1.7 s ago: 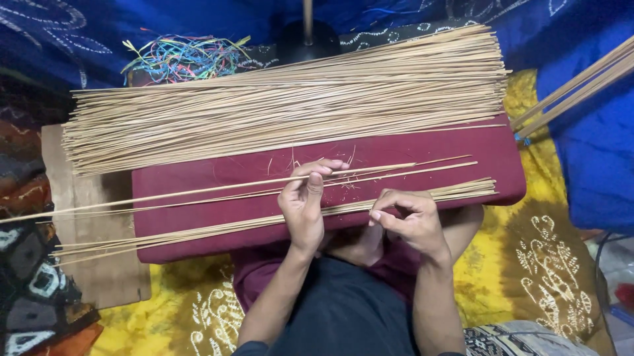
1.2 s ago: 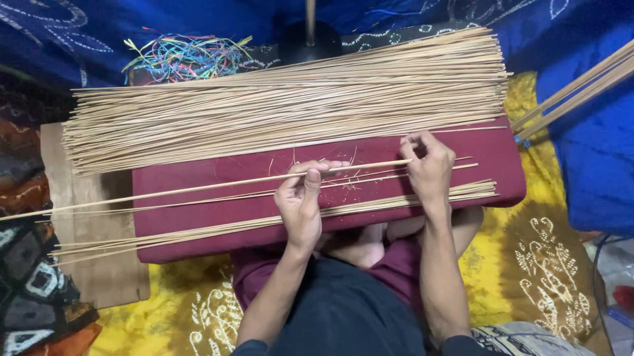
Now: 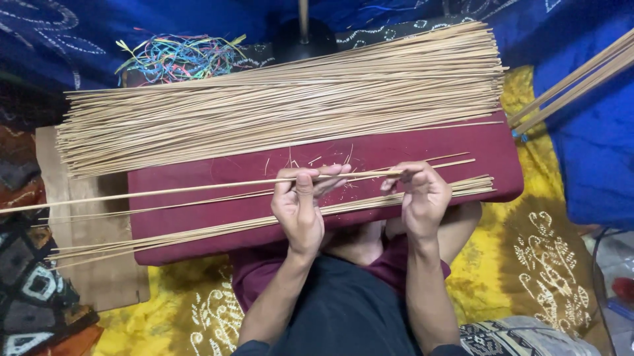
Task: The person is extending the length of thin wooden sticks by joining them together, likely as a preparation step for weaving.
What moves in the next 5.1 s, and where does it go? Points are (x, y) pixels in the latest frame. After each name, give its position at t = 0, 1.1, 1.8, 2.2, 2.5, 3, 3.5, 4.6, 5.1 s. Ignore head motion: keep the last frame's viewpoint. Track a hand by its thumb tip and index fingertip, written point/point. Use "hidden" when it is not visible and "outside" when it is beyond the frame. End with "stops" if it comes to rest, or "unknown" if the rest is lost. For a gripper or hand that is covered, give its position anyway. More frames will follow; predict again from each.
thin wooden stick: (188, 189) (191, 195) (183, 191) (181, 192) (171, 186) (161, 197) (166, 213) stops
left hand: (298, 173)/(314, 176) (304, 179)/(322, 182) (295, 175)/(310, 175) (294, 176)/(311, 176) (288, 172)/(305, 172) (280, 173)/(298, 172) (288, 183)/(305, 182) stops
right hand: (425, 174)/(393, 169) (400, 180)/(396, 177) (385, 172)/(395, 168) (444, 172)/(395, 161) (356, 188)/(370, 169) (369, 179)/(367, 168) (385, 167)/(378, 172) (381, 172)/(373, 166) (396, 166)/(392, 176)

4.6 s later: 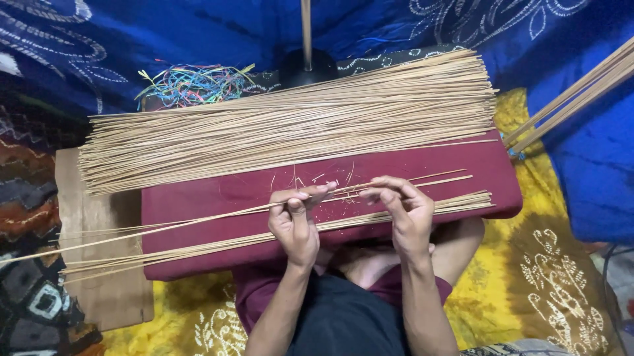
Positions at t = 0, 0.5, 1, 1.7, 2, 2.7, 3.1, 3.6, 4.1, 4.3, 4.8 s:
thin wooden stick: (178, 225) (176, 226) (172, 213) (174, 212) (181, 215) (183, 206) (176, 212) (189, 208) (184, 202) (184, 210) (212, 209)
left hand: (289, 198)/(303, 197) (289, 198)/(304, 196) (289, 191)/(303, 192) (285, 189)/(300, 190) (294, 191)/(309, 192) (296, 190)/(310, 191) (299, 180)/(309, 177) (311, 189)/(325, 190) (317, 190)/(332, 194) (318, 189)/(332, 192) (330, 185)/(334, 187)
right hand: (379, 188)/(372, 183) (393, 183)/(390, 192) (373, 183)/(366, 195) (387, 180)/(381, 183) (401, 179)/(390, 179) (372, 189)/(365, 189) (387, 167)/(388, 172) (375, 185)/(384, 174) (403, 182)/(388, 195) (409, 176)/(382, 190) (406, 170)/(390, 183)

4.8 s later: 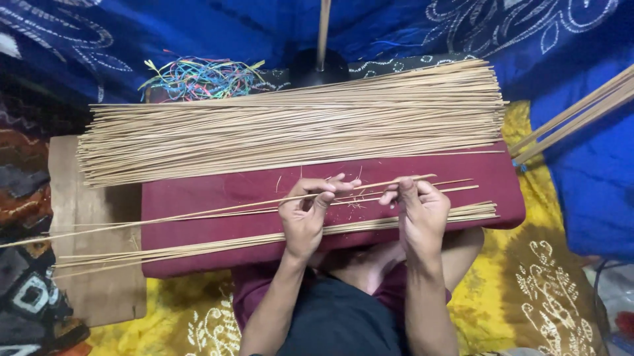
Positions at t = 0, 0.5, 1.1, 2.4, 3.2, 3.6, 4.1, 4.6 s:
thin wooden stick: (213, 211) (213, 209) (194, 220) (195, 213) (195, 206) (197, 207) (192, 215) (192, 209)
left hand: (334, 189)/(336, 191) (322, 179)/(325, 182) (311, 184)/(313, 185) (311, 185)/(314, 189) (303, 187)/(307, 189) (301, 189)/(306, 191) (302, 193)/(306, 195) (289, 191)/(294, 193)
right hand: (408, 176)/(391, 188) (368, 193)/(359, 203) (403, 165)/(386, 172) (387, 188)/(378, 187) (409, 188)/(396, 176) (392, 194)/(390, 184) (401, 187)/(394, 184) (381, 200)/(375, 199)

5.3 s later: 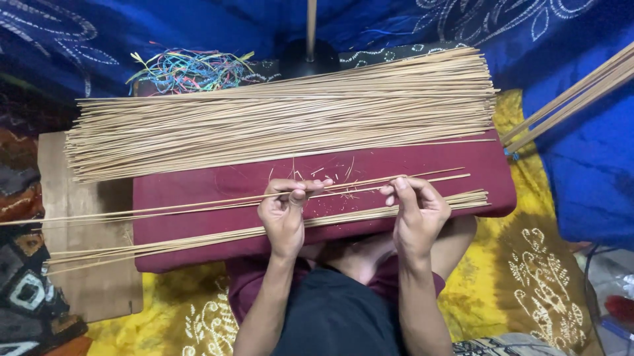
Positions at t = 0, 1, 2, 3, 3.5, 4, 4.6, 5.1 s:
thin wooden stick: (188, 206) (179, 193) (208, 202) (262, 200) (259, 198) hidden hidden hidden
thin wooden stick: hidden hidden hidden hidden hidden (286, 152) (259, 153) (405, 191)
left hand: (299, 186)/(303, 188) (330, 185)/(333, 185) (228, 193)/(239, 188) (279, 200)/(280, 196) (276, 185)/(274, 180) (266, 160)/(268, 156) (205, 148)/(225, 139) (230, 188)/(262, 188)
right hand: (398, 178)/(395, 181) (381, 181)/(379, 192) (405, 177)/(419, 177) (419, 188)/(421, 169) (407, 157)/(405, 150) (367, 141)/(367, 133) (383, 140)/(383, 137) (440, 176)/(424, 177)

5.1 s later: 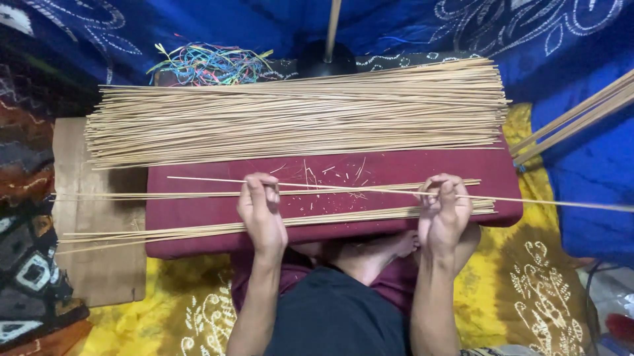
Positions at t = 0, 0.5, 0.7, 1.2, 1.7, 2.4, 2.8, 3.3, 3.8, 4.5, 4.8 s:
thin wooden stick: (416, 193) (501, 213) (504, 236) (522, 219) (527, 214) (527, 223) (526, 226) (527, 231) (528, 236) (526, 229) (528, 222)
left hand: (245, 179)/(274, 181) (298, 186)/(320, 184) (286, 184)/(301, 181) (332, 193)/(345, 193) (338, 197)/(347, 190) (340, 203)/(353, 202) (339, 205)/(350, 205) (326, 193)/(345, 201) (353, 204)/(354, 210) (338, 199)/(341, 201) (349, 198)/(354, 197)
right hand: (450, 180)/(434, 181) (423, 192)/(413, 191) (405, 204)/(398, 202) (412, 192)/(395, 198) (424, 194)/(407, 201) (414, 204)/(397, 210) (411, 208)/(393, 214) (407, 208)/(390, 214) (383, 211)/(369, 215) (397, 201)/(382, 205) (399, 197)/(383, 201)

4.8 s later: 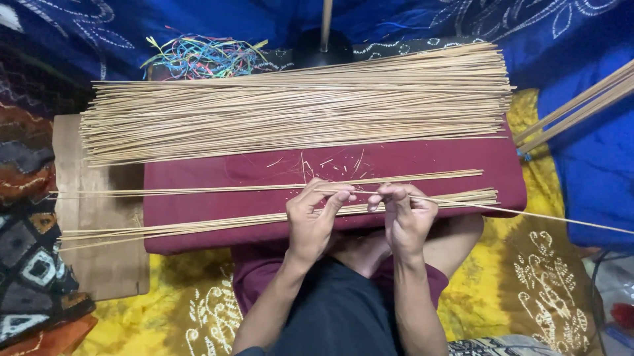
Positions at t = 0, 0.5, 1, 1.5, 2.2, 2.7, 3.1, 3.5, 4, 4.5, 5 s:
thin wooden stick: (535, 215) (533, 211) (521, 210) (507, 208) (475, 208) (468, 204) (460, 216) (462, 207) (445, 204) (433, 199) (403, 199)
left hand: (348, 191)/(354, 190) (349, 192)/(356, 197) (350, 192)/(354, 201) (352, 193)/(361, 196) (344, 197)/(356, 211) (342, 194)/(353, 201) (343, 188)/(354, 197) (356, 197)/(361, 202) (327, 189)/(344, 194) (326, 187)/(337, 191) (346, 199)/(355, 198)
right hand: (400, 189)/(384, 194) (399, 190)/(383, 195) (420, 194)/(398, 199) (418, 195)/(392, 198) (416, 200)/(396, 202) (403, 197)/(386, 201) (389, 198)/(372, 200) (388, 197)/(371, 199) (395, 195)/(376, 199) (403, 193)/(390, 194) (386, 196)/(374, 196)

